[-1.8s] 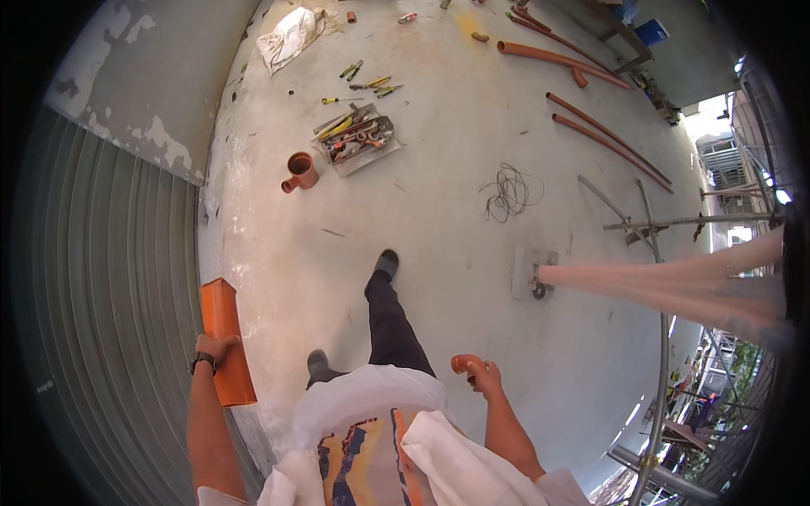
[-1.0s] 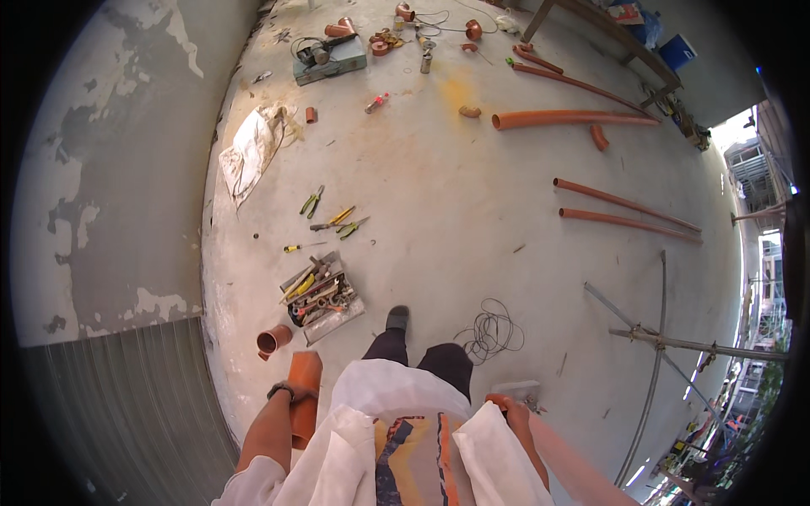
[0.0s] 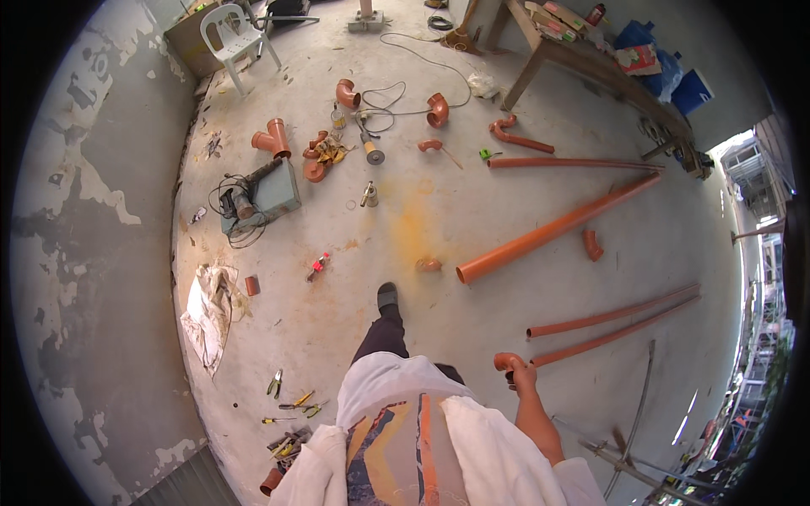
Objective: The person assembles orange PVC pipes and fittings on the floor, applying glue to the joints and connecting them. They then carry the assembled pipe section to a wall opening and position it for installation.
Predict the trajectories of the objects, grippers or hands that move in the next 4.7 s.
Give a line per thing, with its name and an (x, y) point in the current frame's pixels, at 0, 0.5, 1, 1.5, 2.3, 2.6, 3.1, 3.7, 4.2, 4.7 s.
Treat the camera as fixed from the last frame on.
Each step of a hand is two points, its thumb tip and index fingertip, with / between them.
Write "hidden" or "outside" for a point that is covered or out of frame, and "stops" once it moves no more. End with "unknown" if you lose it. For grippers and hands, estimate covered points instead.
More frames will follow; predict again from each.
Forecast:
short wide orange PVC pipe: (286, 358) (293, 197) (348, 65) (339, 44) (348, 16) (355, 4) (349, 9) (348, 25) (410, 31) (408, 28)
small orange PVC elbow: (506, 363) (522, 233) (525, 112) (496, 101) (510, 3) (536, 12) (529, 3) stops
left hand: (360, 433)/(341, 436) (299, 182)/(292, 197) (335, 51)/(337, 64) (322, 33)/(331, 42) (336, 2)/(338, 17) outside/(346, 5) (337, 2)/(340, 13) (341, 23)/(343, 34) (418, 24)/(416, 38) (419, 19)/(416, 33)
right hand: (512, 358)/(517, 365) (526, 242)/(532, 254) (530, 129)/(538, 140) (501, 118)/(508, 132) (525, 20)/(519, 26) (547, 24)/(544, 35) (504, 21)/(521, 24) outside (322, 13)/(319, 13) (277, 47)/(273, 49)

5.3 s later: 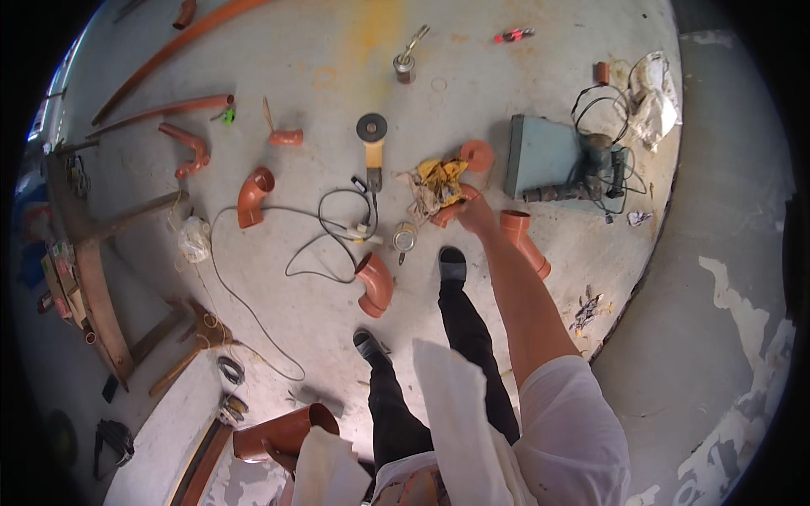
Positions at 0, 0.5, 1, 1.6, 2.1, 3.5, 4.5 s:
short wide orange PVC pipe: (285, 434) (310, 455) (301, 424) (266, 470) (259, 487) (253, 497) (302, 503)
dirty yellow and white rag: (437, 185) (433, 185) (499, 247) (442, 414) outside (323, 504) (328, 497)
left hand: (264, 443)/(278, 426) (295, 461)/(308, 448) (280, 439)/(289, 415) (255, 483)/(253, 456) (261, 493)/(257, 472) outside/(260, 482) outside/(282, 490)
right hand: (452, 210)/(463, 212) (436, 210)/(443, 200) (516, 263)/(528, 237) (478, 446)/(447, 419) outside outside (353, 504)/outside

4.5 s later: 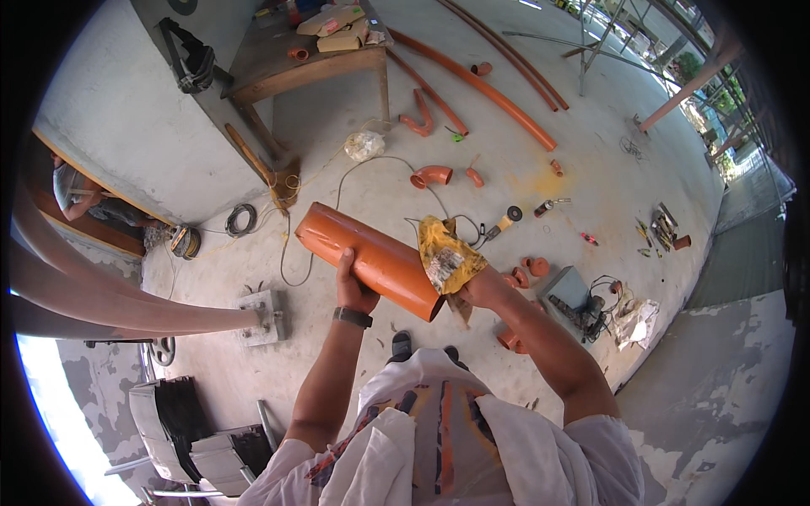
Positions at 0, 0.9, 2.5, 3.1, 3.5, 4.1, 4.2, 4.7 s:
short wide orange PVC pipe: (371, 261) (351, 235) (333, 227) (349, 224) (363, 242) (354, 254) (356, 256) (368, 240)
dirty yellow and white rag: (448, 257) (445, 239) (435, 244) (427, 274) (448, 237) (424, 274) (434, 264) (420, 296)
left hand: (346, 248)/(365, 239) (343, 231)/(343, 222) (333, 231)/(326, 217) (323, 227)/(334, 214) (324, 236)/(344, 220) (341, 250)/(351, 240) (340, 251)/(352, 239) (339, 236)/(352, 224)
right hand: (448, 283)/(439, 257) (429, 273)/(433, 249) (415, 221)/(413, 224) (406, 279)/(402, 259) (430, 265)/(423, 238) (428, 291)/(421, 266) (431, 285)/(424, 262) (439, 268)/(422, 266)

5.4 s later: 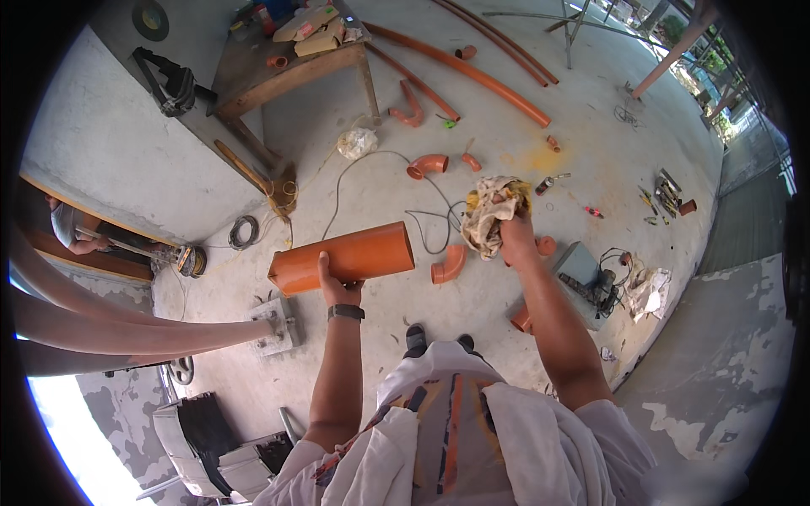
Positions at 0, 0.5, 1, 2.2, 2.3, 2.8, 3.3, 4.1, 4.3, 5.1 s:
short wide orange PVC pipe: (342, 258) (342, 244) (369, 251) (401, 287) (399, 290) (391, 302) (434, 300) (476, 291) (473, 289) (467, 292)
dirty yellow and white rag: (494, 213) (426, 264) (463, 290) (526, 313) (529, 314) (522, 287) (522, 287) (522, 287) (522, 287) hidden
left hand: (322, 253)/(333, 252) (314, 243)/(328, 238) (327, 246)/(360, 234) (378, 285)/(391, 285) (376, 290)/(388, 288) (369, 302)/(382, 297) (386, 335)/(398, 355) (414, 403)/(408, 413) (401, 382)/(395, 388) (448, 446)/(438, 456)
right hand: (493, 196)/(489, 191) (427, 284)/(425, 273) (465, 286)/(470, 280) (526, 297)/(527, 300) (533, 302)/(537, 303) (463, 294)/(449, 247) (454, 313)/(464, 278) (476, 301)/(507, 280) (477, 295)/(495, 271) (417, 283)/(413, 267)

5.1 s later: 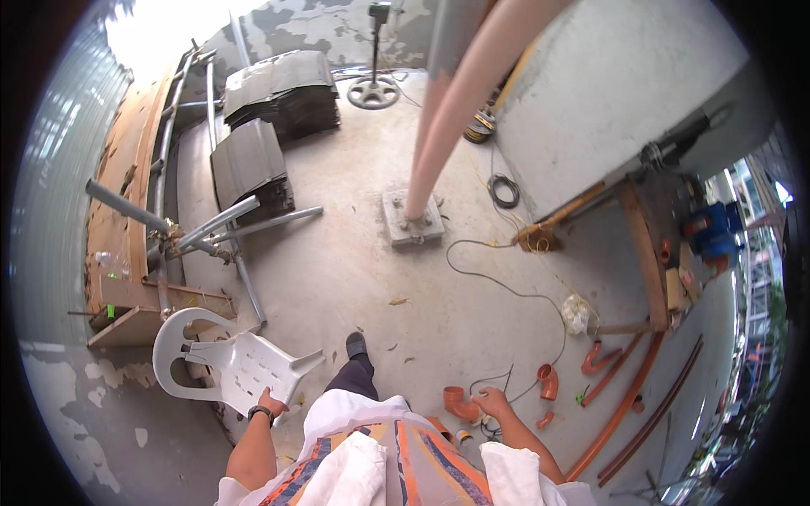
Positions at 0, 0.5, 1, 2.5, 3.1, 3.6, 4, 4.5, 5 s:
left hand: (286, 404)/(271, 389) (286, 368)/(285, 369) (285, 271)/(287, 276) (417, 34)/(416, 40) (416, 50)/(415, 55) (414, 49)/(414, 51) (437, 47)/(437, 50) (452, 53)/(448, 57) (461, 51)/(456, 53)
right hand: (470, 398)/(481, 391) (428, 301)/(437, 302) (377, 182)/(387, 181) (459, 101)/(464, 110) (466, 104)/(468, 107) (483, 62)/(485, 71) (475, 87)/(471, 91) (478, 82)/(472, 86) (479, 76)/(473, 80)

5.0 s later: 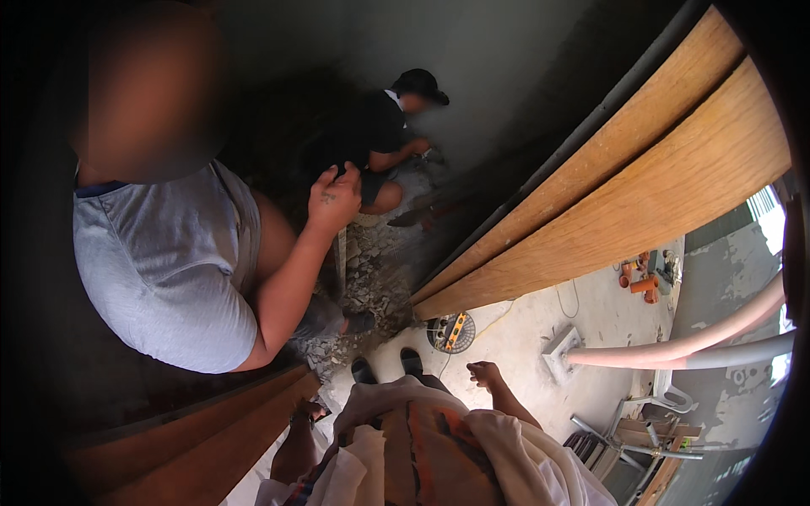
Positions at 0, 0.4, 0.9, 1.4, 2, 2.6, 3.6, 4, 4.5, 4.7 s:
branched orange PVC fitting assembly: (328, 237) (328, 237) (328, 237) (328, 237) (328, 237) (329, 237) (380, 308) (400, 337) (489, 363) (547, 355)
left hand: (324, 401)/(323, 405) (323, 400)/(321, 400) (337, 382)/(331, 376) (405, 311)/(401, 300) (369, 273)/(371, 275) (313, 260)/(315, 267) (374, 295)/(370, 289) (399, 330)/(399, 324) (487, 355)/(483, 350) (546, 342)/(541, 335)
right hand: (466, 366)/(468, 370) (471, 375)/(473, 383) (511, 329)/(529, 319) (563, 310)/(549, 291) (545, 299)/(539, 292) unknown

